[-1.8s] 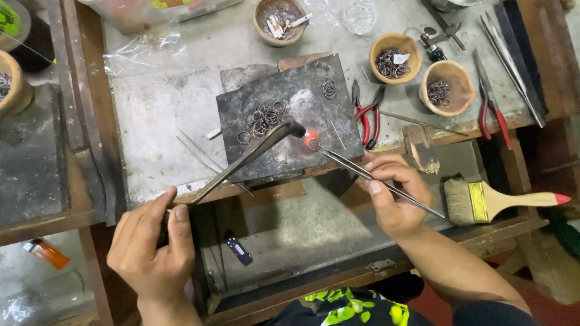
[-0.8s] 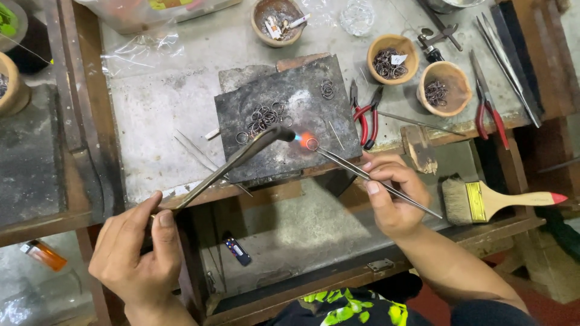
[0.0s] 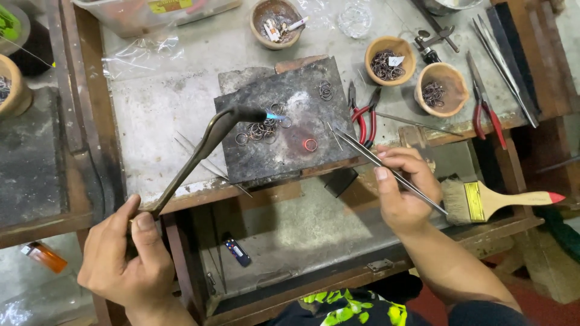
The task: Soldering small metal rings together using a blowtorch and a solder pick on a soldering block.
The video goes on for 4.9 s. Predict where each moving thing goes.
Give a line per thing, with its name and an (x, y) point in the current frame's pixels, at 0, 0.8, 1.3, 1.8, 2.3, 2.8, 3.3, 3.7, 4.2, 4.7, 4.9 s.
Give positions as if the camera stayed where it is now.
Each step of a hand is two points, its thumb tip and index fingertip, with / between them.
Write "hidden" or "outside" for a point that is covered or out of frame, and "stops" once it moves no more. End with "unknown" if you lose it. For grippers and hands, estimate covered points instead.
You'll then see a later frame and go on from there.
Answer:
gas blowtorch with bent neck: (188, 168) (222, 182) (220, 178) (228, 181) (227, 180) (233, 182) (213, 174) (227, 176) (199, 169) (178, 156) (178, 156)
long steel tweezers: (390, 170) (396, 160) (392, 163) (391, 163) (391, 162) (391, 162) (406, 158) (400, 164) (380, 166) (383, 153) (382, 151)
short thin solder wire: (335, 137) (335, 159) (328, 160) (329, 160) (328, 159) (329, 160) (342, 138) (337, 136) stops
left hand: (138, 213)/(135, 199) (169, 212)/(167, 199) (165, 213)/(161, 197) (176, 211)/(173, 195) (174, 210)/(171, 195) (181, 209)/(177, 196) (158, 212)/(155, 197) (173, 209)/(170, 195) (152, 208)/(147, 194) (132, 211)/(129, 195) (133, 210)/(130, 195)
right hand: (381, 168)/(384, 162) (394, 160)/(389, 155) (388, 162)/(382, 158) (388, 161)/(382, 157) (387, 160)/(382, 156) (387, 159)/(381, 156) (400, 155)/(396, 149) (397, 162)/(399, 151) (371, 167)/(371, 159) (380, 150)/(375, 147) (379, 149)/(374, 145)

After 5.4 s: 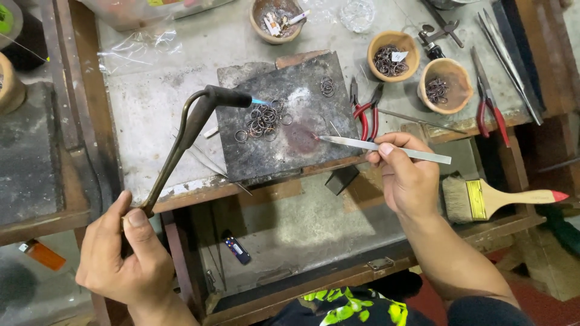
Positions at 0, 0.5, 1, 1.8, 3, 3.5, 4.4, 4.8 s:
gas blowtorch with bent neck: (175, 155) (173, 157) (174, 158) (173, 158) (171, 164) (208, 173) stops
long steel tweezers: (385, 149) (403, 155) (405, 165) (402, 151) (368, 152) (392, 148) (386, 162) (381, 161)
small metal ring: (316, 138) (341, 143) (342, 161) (336, 116) hidden hidden hidden hidden
small metal ring: hidden hidden hidden hidden (293, 129) (305, 135) (308, 148) (306, 148)
left hand: (130, 210)/(124, 194) (128, 211)/(123, 195) (128, 211)/(125, 195) (128, 212)/(125, 196) (126, 216)/(121, 199) (153, 212)/(151, 197) stops
right hand: (383, 146)/(377, 142) (408, 159)/(403, 150) (417, 171)/(411, 163) (397, 149)/(389, 138) (352, 152)/(350, 141) (381, 149)/(375, 141) (372, 159)/(367, 148) (360, 156)/(356, 146)

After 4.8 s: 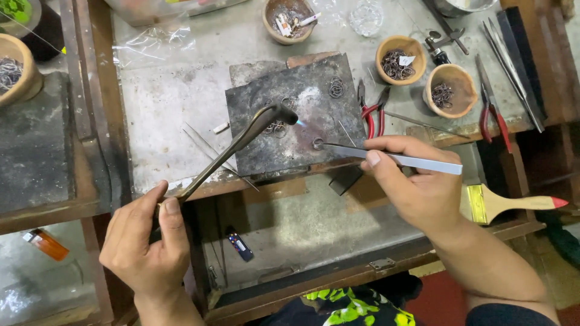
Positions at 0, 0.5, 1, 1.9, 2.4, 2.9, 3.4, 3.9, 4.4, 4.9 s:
gas blowtorch with bent neck: (217, 163) (242, 171) (240, 169) (232, 169) (231, 164) (237, 166) stops
long steel tweezers: (391, 158) (389, 152) (402, 173) (363, 197) (395, 180) (386, 169) (396, 176) (390, 180) stops
small metal ring: (318, 144) (319, 145) (325, 154) (321, 140) stops
left hand: (167, 197)/(165, 186) (195, 193)/(193, 184) (192, 195)/(191, 186) (180, 199)/(179, 188) (181, 197)/(177, 185) (189, 196)/(185, 188) stops
right hand: (372, 153)/(367, 143) (394, 149)/(385, 144) (397, 172)/(393, 162) (355, 199)/(354, 192) (388, 180)/(385, 174) (373, 169)/(370, 161) (386, 180)/(386, 170) (379, 180)/(382, 173) stops

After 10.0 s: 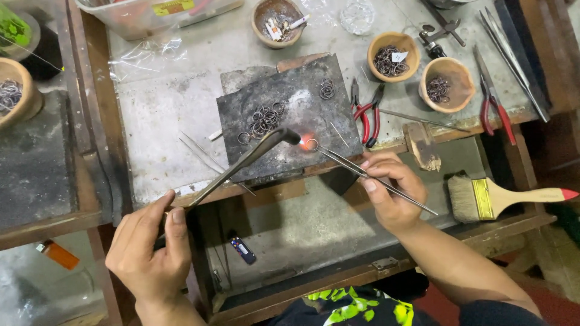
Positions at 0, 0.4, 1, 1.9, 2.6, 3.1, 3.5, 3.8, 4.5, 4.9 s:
gas blowtorch with bent neck: (223, 177) (227, 180) (229, 182) (220, 182) (192, 166) (222, 178) (204, 171) (208, 172) (226, 181) (226, 180)
long steel tweezers: (378, 181) (378, 181) (386, 180) (379, 181) (384, 164) (389, 165) (402, 165) (400, 163) (389, 155) (387, 155)
short thin solder wire: (340, 134) (340, 134) (340, 134) (340, 134) (340, 134) (340, 134) (340, 134) (340, 134) (328, 162) (327, 160)
left hand: (173, 207)/(173, 196) (175, 210)/(174, 197) (179, 210)/(178, 197) (167, 213)/(166, 200) (143, 211)/(142, 197) (168, 210)/(167, 199) (155, 210)/(153, 197) (157, 212)/(155, 198) (170, 214)/(169, 198) (173, 212)/(169, 198)
right hand: (367, 181)/(369, 174) (368, 181)/(370, 174) (376, 180)/(375, 171) (367, 181)/(368, 174) (364, 163)/(366, 154) (369, 161)/(372, 151) (386, 158)/(388, 150) (383, 156)/(386, 150) (382, 152)/(376, 149) (381, 151)/(374, 148)

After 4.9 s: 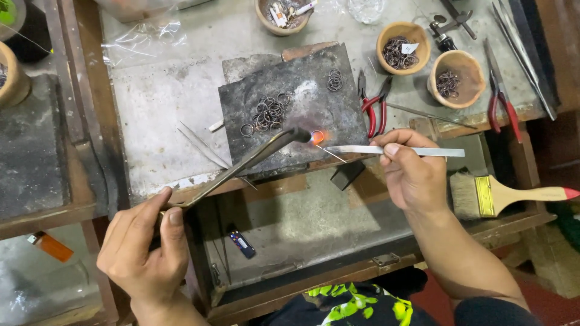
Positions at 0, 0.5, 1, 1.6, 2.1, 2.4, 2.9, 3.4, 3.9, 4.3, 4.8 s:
gas blowtorch with bent neck: (228, 174) (221, 172) (232, 173) (236, 173) (233, 171) (236, 173) (236, 171) (194, 155) stops
long steel tweezers: (395, 150) (395, 149) (395, 148) (395, 147) (395, 148) (412, 148) (403, 160) (390, 158) (404, 149) (414, 159) (413, 128)
short thin solder wire: (332, 154) (332, 153) (331, 151) (332, 150) (333, 150) (347, 125) stops
small metal ring: (317, 137) (317, 137) (317, 137) (317, 137) (317, 137) (317, 137) (317, 137) (317, 133) (326, 139) (338, 153) (348, 93)
left hand: (173, 208)/(169, 193) (165, 210)/(159, 192) (176, 207)/(173, 191) (183, 205)/(177, 190) (180, 204)/(176, 190) (184, 204)/(180, 189) (182, 202)/(179, 189) (144, 204)/(141, 189) stops
right hand: (389, 147)/(382, 143) (388, 145)/(382, 141) (388, 146)/(382, 140) (388, 146)/(382, 140) (389, 145)/(383, 140) (402, 139)/(398, 132) (390, 159)/(389, 150) (373, 155)/(377, 149) (398, 145)/(391, 139) (413, 159)/(406, 155) (398, 119)/(395, 113)

